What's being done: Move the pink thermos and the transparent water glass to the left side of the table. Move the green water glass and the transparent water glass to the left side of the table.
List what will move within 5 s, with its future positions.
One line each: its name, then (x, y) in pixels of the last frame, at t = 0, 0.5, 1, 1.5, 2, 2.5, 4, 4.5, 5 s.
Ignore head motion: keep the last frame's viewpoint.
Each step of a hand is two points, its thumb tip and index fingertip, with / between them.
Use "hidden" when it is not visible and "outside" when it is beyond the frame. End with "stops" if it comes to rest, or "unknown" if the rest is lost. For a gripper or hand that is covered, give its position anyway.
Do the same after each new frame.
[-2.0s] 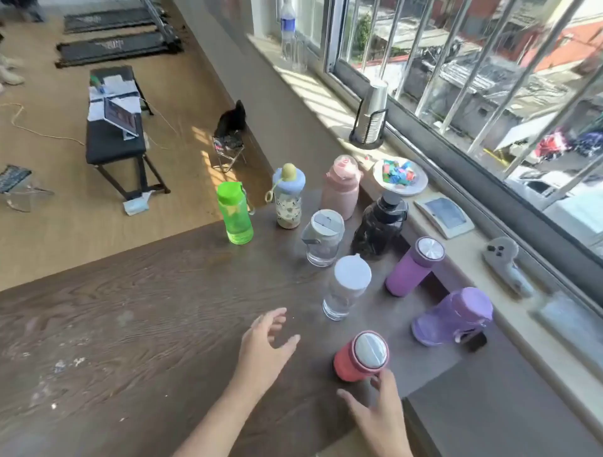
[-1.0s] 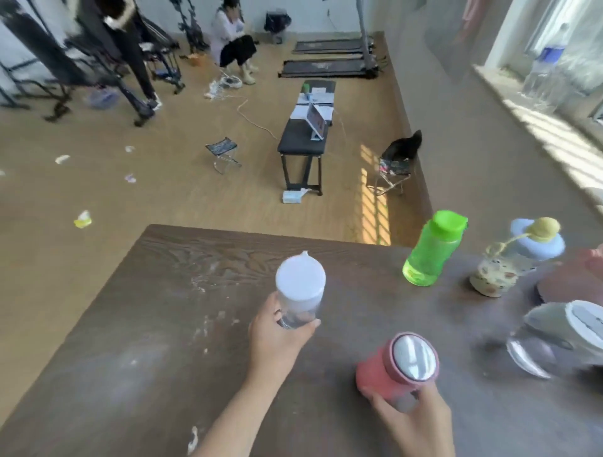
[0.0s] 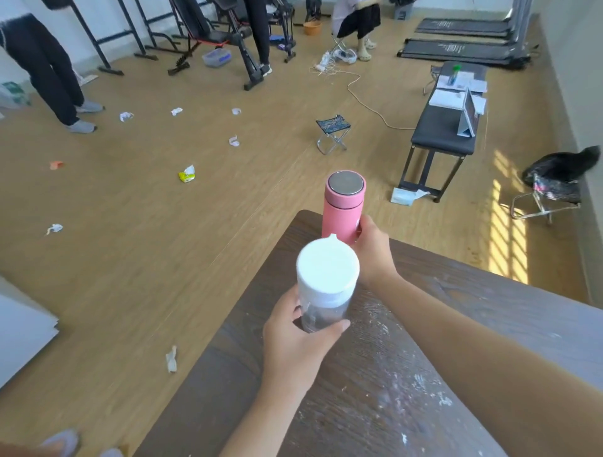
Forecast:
pink thermos with steel cap: (343, 209) (344, 216) (347, 225) stops
tall clear bottle with white lid: (326, 285) (313, 282) stops
wide clear bottle with grey flip lid and handle: outside outside outside outside outside outside (255, 398) (234, 401) (234, 401)
left hand: (349, 325)/(316, 281) (329, 330)/(292, 296) (538, 377)/(506, 330) outside outside outside/(587, 411) outside outside outside
right hand: (325, 241)/(348, 234) (335, 256)/(359, 232) (553, 373)/(574, 339) outside outside outside outside/(275, 380) (463, 451)/(470, 403) outside

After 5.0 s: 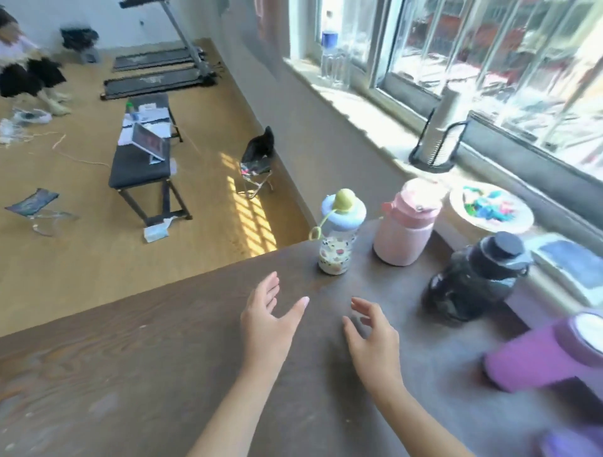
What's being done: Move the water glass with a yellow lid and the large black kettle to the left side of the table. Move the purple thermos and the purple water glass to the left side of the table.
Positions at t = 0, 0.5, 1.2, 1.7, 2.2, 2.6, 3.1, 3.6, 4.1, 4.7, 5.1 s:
patterned bottle with blue and yellow lid: (338, 232) (333, 230) (305, 241) (148, 279) outside outside outside stops
large black kettle bottle: (476, 278) (476, 278) (477, 278) (291, 283) (79, 367) outside outside outside hidden hidden hidden
purple thermos with steel cap: (545, 353) (545, 353) (545, 353) (545, 353) (545, 353) (545, 353) (545, 353) (545, 353) (545, 353) (539, 325) (513, 318)
translucent purple water bottle: (573, 443) (573, 443) (573, 443) (573, 443) (573, 443) (573, 443) (573, 443) (573, 443) (573, 443) (573, 443) outside
left hand: (306, 302)/(277, 274) (361, 265)/(330, 248) (327, 273)/(308, 257) (184, 310)/(155, 298) (18, 378)/outside (7, 371)/outside outside outside (285, 389)/(282, 366) (558, 396)/(512, 331) (540, 390)/(505, 348)
right hand: (345, 322)/(351, 303) (428, 316)/(493, 319) (426, 293)/(484, 293) (262, 321)/(308, 284) (64, 435)/(124, 346) outside/(53, 386) outside outside/(4, 408) (314, 376)/(321, 347) outside (536, 437)/(585, 446)

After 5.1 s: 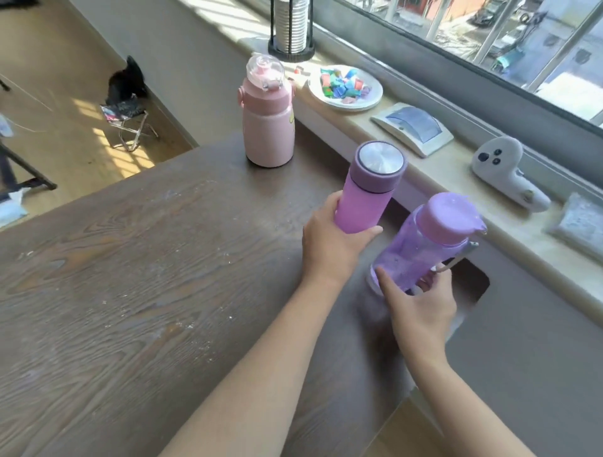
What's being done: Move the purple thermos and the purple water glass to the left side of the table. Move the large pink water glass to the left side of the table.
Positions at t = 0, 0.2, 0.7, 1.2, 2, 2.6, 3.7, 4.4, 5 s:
purple thermos with steel cap: (368, 188) (249, 220) outside outside hidden hidden hidden hidden hidden
translucent purple water bottle: (424, 245) (351, 233) outside outside outside outside stops
large pale pink bottle with clear cap: (268, 112) (268, 112) (268, 112) (268, 112) (268, 112) (268, 112) (268, 114) (37, 170) outside
left hand: (378, 231)/(352, 207) (277, 258)/(250, 239) outside outside unknown
right hand: (379, 271)/(412, 263) (316, 273)/(342, 256) outside/(13, 394) outside outside outside (269, 157)/(283, 125) (63, 229)/(71, 178) outside

